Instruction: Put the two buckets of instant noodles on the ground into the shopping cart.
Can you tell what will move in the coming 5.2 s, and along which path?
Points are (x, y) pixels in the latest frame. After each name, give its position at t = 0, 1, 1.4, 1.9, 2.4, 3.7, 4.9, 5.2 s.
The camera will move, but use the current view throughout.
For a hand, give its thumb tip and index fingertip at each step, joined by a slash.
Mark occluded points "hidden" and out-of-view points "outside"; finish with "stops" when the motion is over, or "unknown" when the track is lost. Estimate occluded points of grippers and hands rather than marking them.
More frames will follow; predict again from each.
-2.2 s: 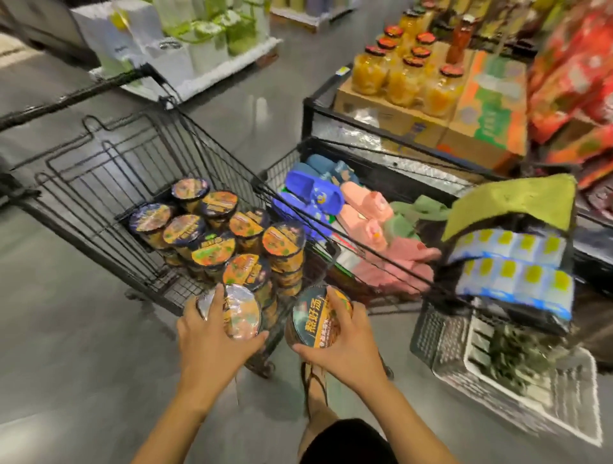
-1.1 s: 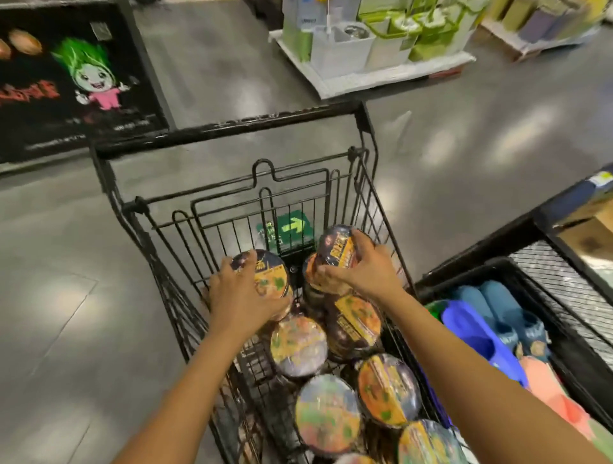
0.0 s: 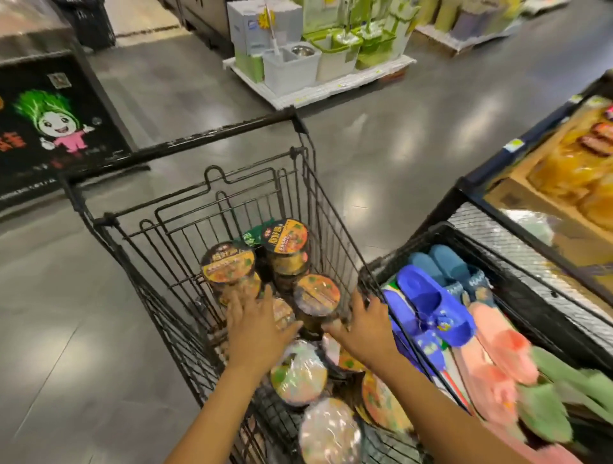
left hand: (300, 316)/(265, 279) outside outside unknown
right hand: (322, 323)/(352, 298) outside unknown

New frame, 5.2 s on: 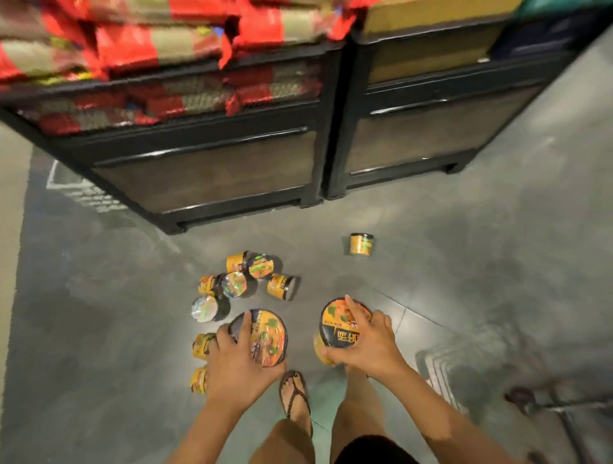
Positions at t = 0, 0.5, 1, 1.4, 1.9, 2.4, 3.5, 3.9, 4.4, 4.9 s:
yellow instant noodle bucket, dark lid with red logo: (260, 338) (432, 348) outside outside outside outside outside outside hidden hidden
yellow instant noodle bucket, dark lid with red logo: (343, 325) (544, 404) outside outside outside outside outside outside hidden hidden
left hand: (290, 357)/(246, 312) (447, 388)/(421, 305) outside outside outside outside outside outside outside (536, 279)/(465, 257)
right hand: (322, 348)/(349, 291) (498, 401)/(553, 368) outside outside outside outside outside outside outside (532, 275)/(523, 247)

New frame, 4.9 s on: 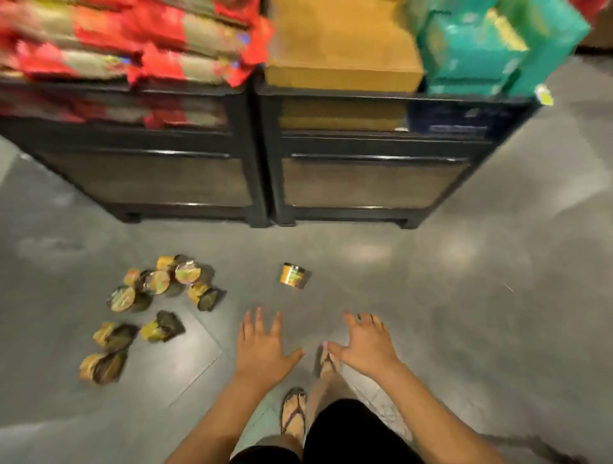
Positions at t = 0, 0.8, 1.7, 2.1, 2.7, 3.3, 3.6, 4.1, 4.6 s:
yellow instant noodle bucket, dark lid with green logo: (294, 276) (287, 270) (283, 272) (262, 277) (254, 278) (255, 277) (255, 277) (258, 276) (267, 252)
yellow instant noodle bucket, dark lid with green logo: (204, 296) (204, 296) (204, 296) (205, 293) (206, 294) (219, 299) (220, 299) (222, 301) (225, 275)
left hand: (308, 344)/(278, 307) (253, 278)/(228, 272) (249, 277)/(230, 268) (226, 294)/(202, 287) (214, 291)/(197, 283) (230, 293)/(206, 283) (236, 301)/(208, 283) (238, 302)/(217, 287) (244, 276)/(217, 256)
right hand: (323, 340)/(345, 311) (278, 267)/(292, 255) (276, 278)/(288, 260) (261, 290)/(263, 263) (248, 293)/(251, 262) (246, 290)/(254, 262) (246, 290)/(253, 262) (249, 287)/(255, 260) (257, 266)/(260, 232)

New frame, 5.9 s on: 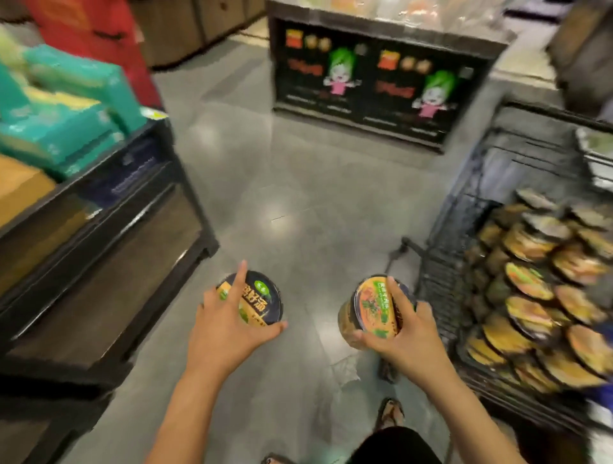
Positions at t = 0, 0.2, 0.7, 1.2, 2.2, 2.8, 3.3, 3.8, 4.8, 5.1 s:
yellow instant noodle bucket, dark lid with green logo: (376, 309) (482, 306) outside (605, 288) (604, 293) stops
yellow instant noodle bucket, dark lid with green logo: (250, 299) (353, 265) (544, 260) (548, 260) (542, 264) stops
left hand: (291, 323)/(243, 259) (399, 297)/(359, 224) (604, 288)/(567, 221) (599, 281)/(569, 232) (450, 302)/(411, 276) (238, 463)/outside outside outside outside outside
right hand: (352, 336)/(386, 275) (466, 319)/(507, 274) outside (608, 283)/outside (474, 307)/(480, 280) (256, 458)/(242, 398) outside outside outside outside

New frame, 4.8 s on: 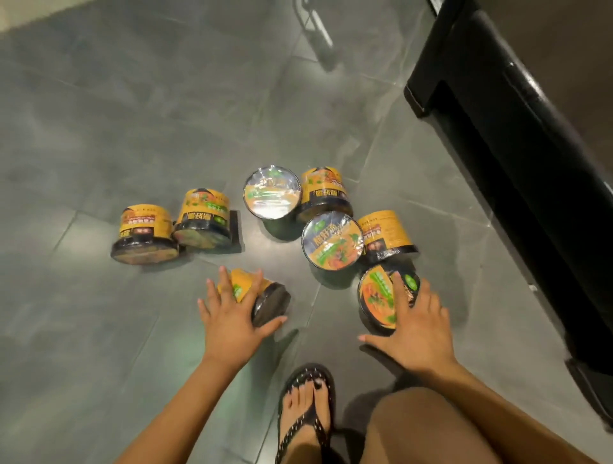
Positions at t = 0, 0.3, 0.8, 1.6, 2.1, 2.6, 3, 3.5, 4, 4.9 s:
yellow instant noodle bucket, dark lid with green logo: (259, 295) (268, 307) (276, 294) (328, 249) hidden hidden hidden hidden hidden hidden
yellow instant noodle bucket, dark lid with green logo: (388, 295) (386, 293) (385, 290) (569, 288) hidden hidden hidden hidden hidden hidden
left hand: (284, 315)/(259, 270) (277, 293)/(255, 261) (305, 313)/(267, 263) (374, 308)/(329, 198) unknown
right hand: (357, 335)/(402, 274) (357, 325)/(399, 268) (360, 323)/(395, 266) (518, 323)/(599, 244) unknown

